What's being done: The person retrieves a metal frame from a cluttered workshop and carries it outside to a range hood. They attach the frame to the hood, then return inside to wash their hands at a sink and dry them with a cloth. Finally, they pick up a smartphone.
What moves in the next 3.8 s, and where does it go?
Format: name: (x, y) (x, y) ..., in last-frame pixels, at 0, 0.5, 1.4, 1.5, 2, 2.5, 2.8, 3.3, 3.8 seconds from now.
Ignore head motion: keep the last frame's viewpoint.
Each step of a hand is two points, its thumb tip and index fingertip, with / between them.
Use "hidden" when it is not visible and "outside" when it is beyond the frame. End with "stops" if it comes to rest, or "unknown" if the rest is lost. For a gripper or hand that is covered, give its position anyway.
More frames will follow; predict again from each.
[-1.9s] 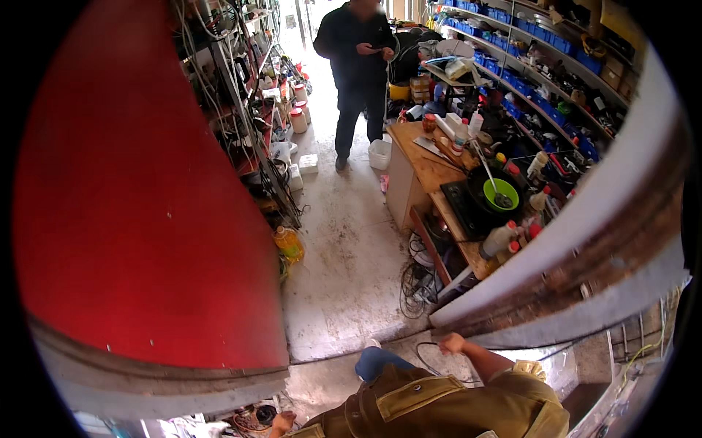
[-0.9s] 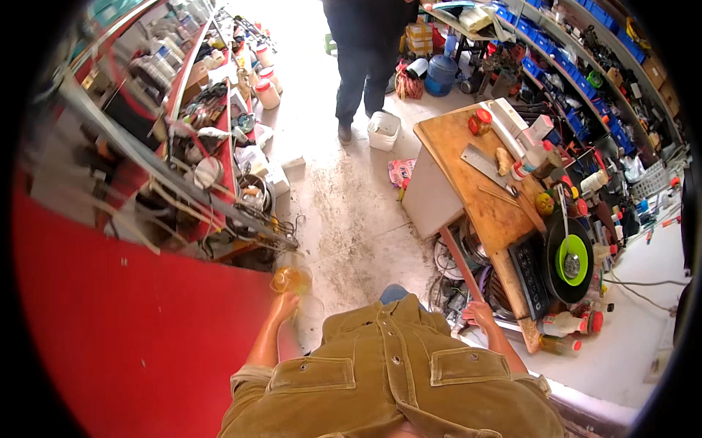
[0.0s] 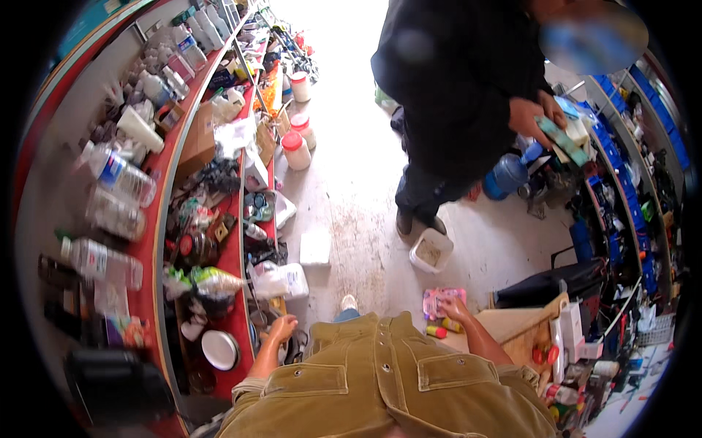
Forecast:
black jacket: hidden (416, 119) (416, 119) (416, 119) (416, 119) (424, 101) (421, 64) (421, 18) outside
left hand: (296, 322)/(294, 318) (313, 182)/(311, 182) (371, 56)/(372, 58) (382, 61)/(383, 62) (404, 104)/(405, 107) (411, 104)/(413, 105) (398, 20)/(399, 23) outside/(420, 0) outside
right hand: (438, 303)/(437, 299) (452, 276)/(449, 280) (404, 173)/(401, 176) (405, 168)/(402, 170) (386, 136)/(384, 140) (378, 103)/(383, 112) (420, 62)/(429, 67) (422, 21)/(431, 22) outside

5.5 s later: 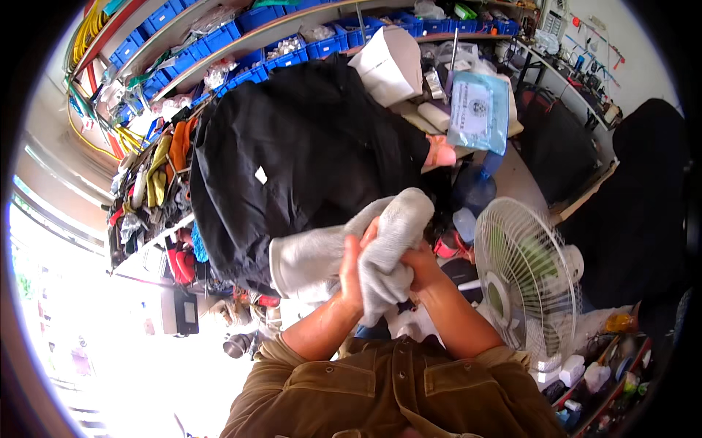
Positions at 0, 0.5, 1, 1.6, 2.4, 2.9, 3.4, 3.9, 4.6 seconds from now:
light grey cloth: (367, 250) (328, 322) (370, 281) (340, 250) (373, 299) (316, 280) (372, 247) (423, 168) hidden
left hand: (342, 230)/(385, 211) (361, 169)/(354, 157) (358, 210)/(356, 199) (360, 264)/(364, 251) (305, 260)/(321, 246) (293, 279)/(323, 252) (347, 237)/(375, 233) (375, 304)/(361, 275) (328, 387)/(323, 387)
right hand: (389, 247)/(379, 222) (340, 288)/(328, 282) (356, 228)/(358, 220) (352, 254)/(351, 239) (340, 171)/(267, 185) (364, 199)/(333, 204) (404, 242)/(378, 240) (453, 137)/(446, 133) (377, 334)/(377, 322)

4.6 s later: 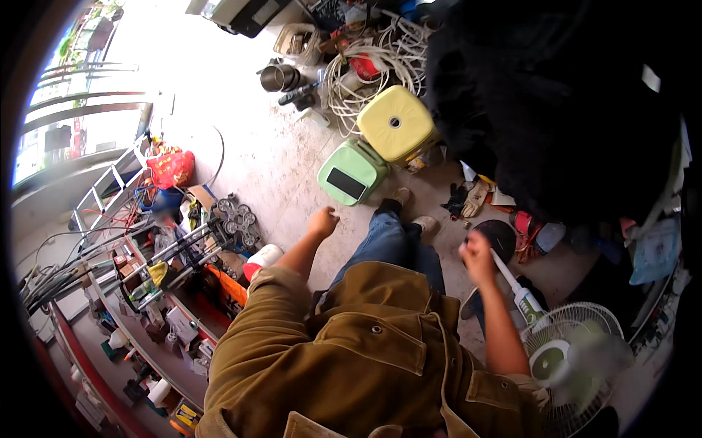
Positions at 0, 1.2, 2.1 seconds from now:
smartphone: (346, 183) (358, 187) (445, 327)
left hand: (339, 216)/(333, 209) (362, 183)/(357, 179) (436, 328)/(461, 286)
right hand: (461, 248)/(470, 234) (404, 296)/(420, 283) (433, 343)/(447, 314)

